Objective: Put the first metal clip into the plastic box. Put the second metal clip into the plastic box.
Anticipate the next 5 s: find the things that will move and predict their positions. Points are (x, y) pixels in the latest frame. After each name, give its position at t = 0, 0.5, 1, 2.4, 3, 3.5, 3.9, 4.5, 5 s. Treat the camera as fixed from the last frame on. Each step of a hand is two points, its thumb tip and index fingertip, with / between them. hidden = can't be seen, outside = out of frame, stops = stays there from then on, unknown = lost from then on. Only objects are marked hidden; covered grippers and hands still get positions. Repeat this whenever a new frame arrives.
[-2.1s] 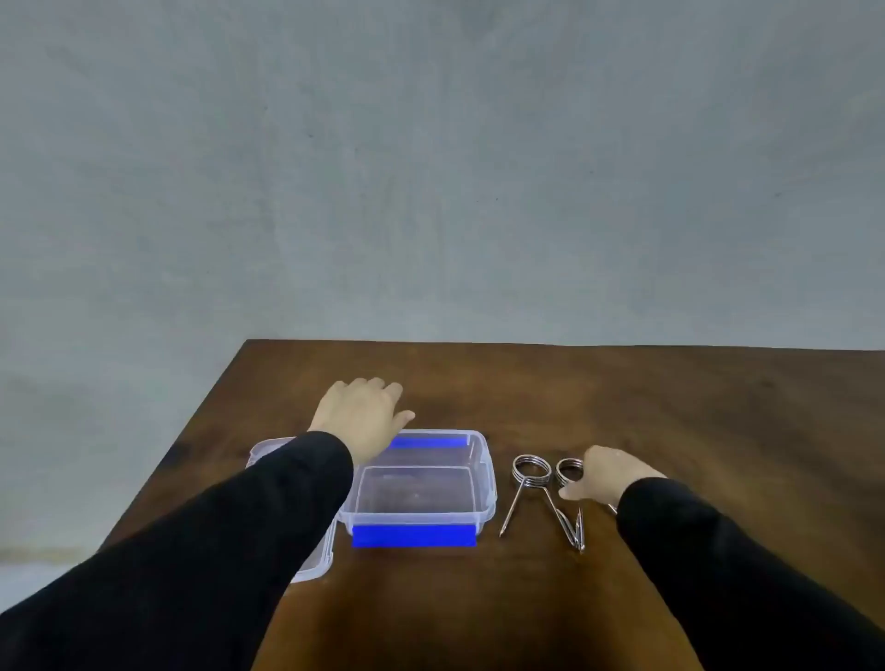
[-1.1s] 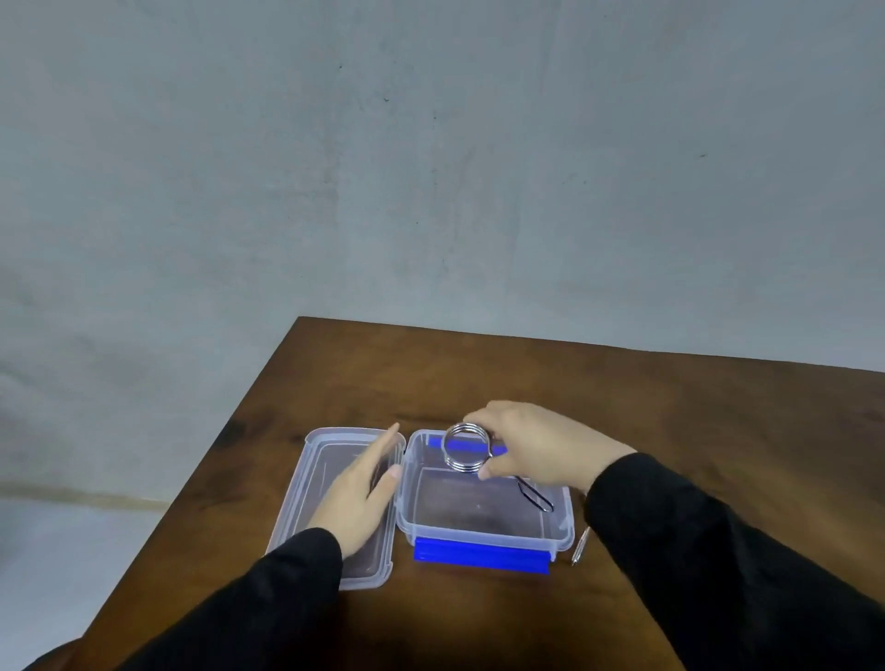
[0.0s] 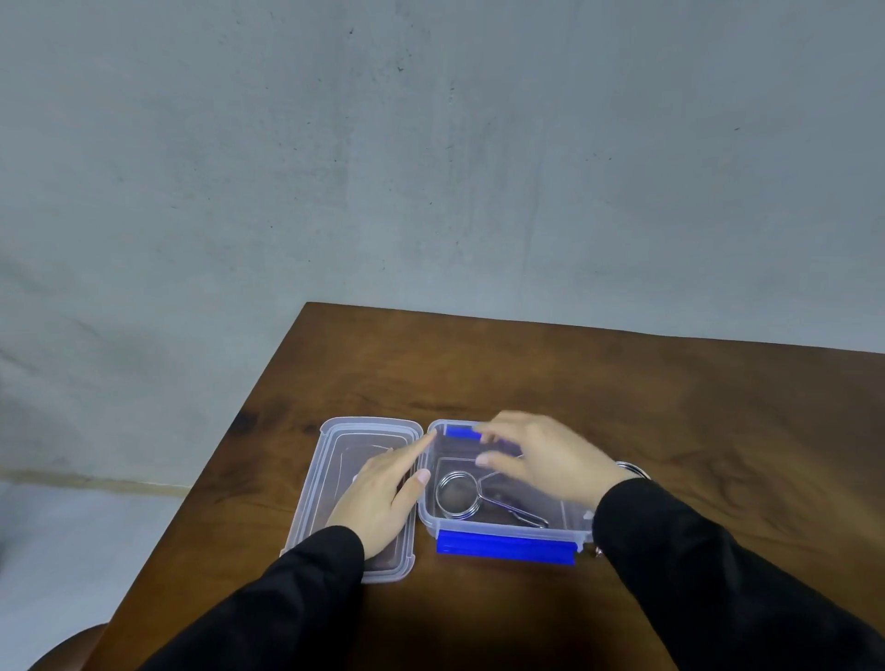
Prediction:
metal spring clip: (633, 479) (638, 500) (646, 497) (476, 489) (477, 490) (479, 491) (479, 489) (488, 483) (478, 487)
right hand: (479, 456)/(473, 433) (608, 490)/(649, 510) (622, 510)/(649, 491) (486, 503)/(468, 463) (472, 503)/(468, 479) (470, 507)/(468, 478) (469, 505)/(466, 470) (487, 506)/(482, 451) (472, 500)/(462, 458)

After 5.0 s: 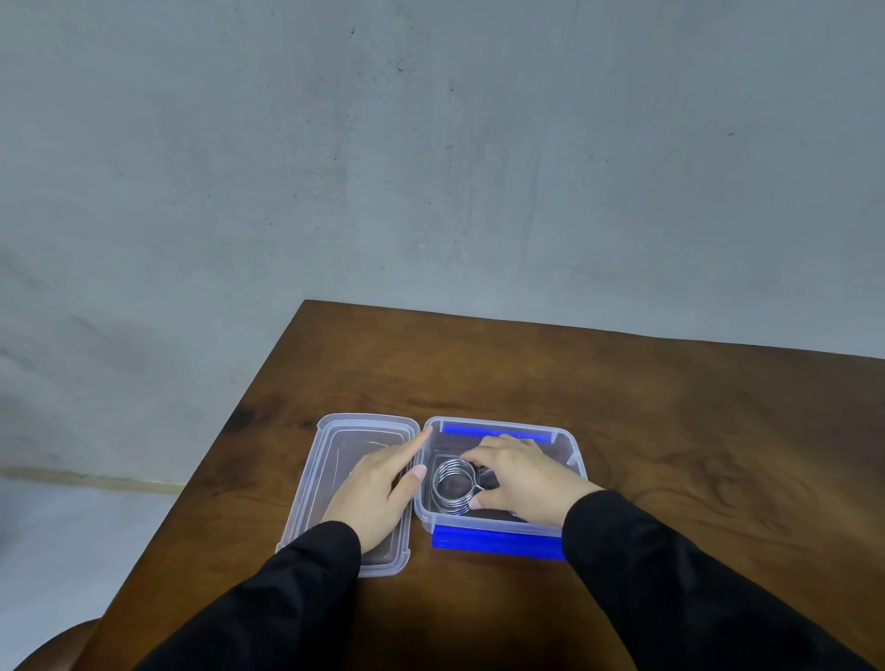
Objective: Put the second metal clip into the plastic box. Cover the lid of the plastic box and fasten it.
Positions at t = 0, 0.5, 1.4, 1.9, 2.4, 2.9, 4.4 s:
clear plastic lid: (351, 490) (351, 490) (355, 489) (373, 402) (512, 445) (502, 470) (505, 468)
left hand: (419, 461)/(427, 421) (419, 460)/(426, 421) (385, 578)/(382, 570) (340, 450)/(336, 428) (435, 399)/(440, 391) (437, 441)/(428, 433) (454, 407)/(448, 403)
right hand: (468, 496)/(459, 455) (457, 500)/(449, 461) (572, 465)/(564, 439) (592, 455)/(592, 427) (589, 445)/(578, 441) (574, 465)/(572, 469) (550, 433)/(554, 409)

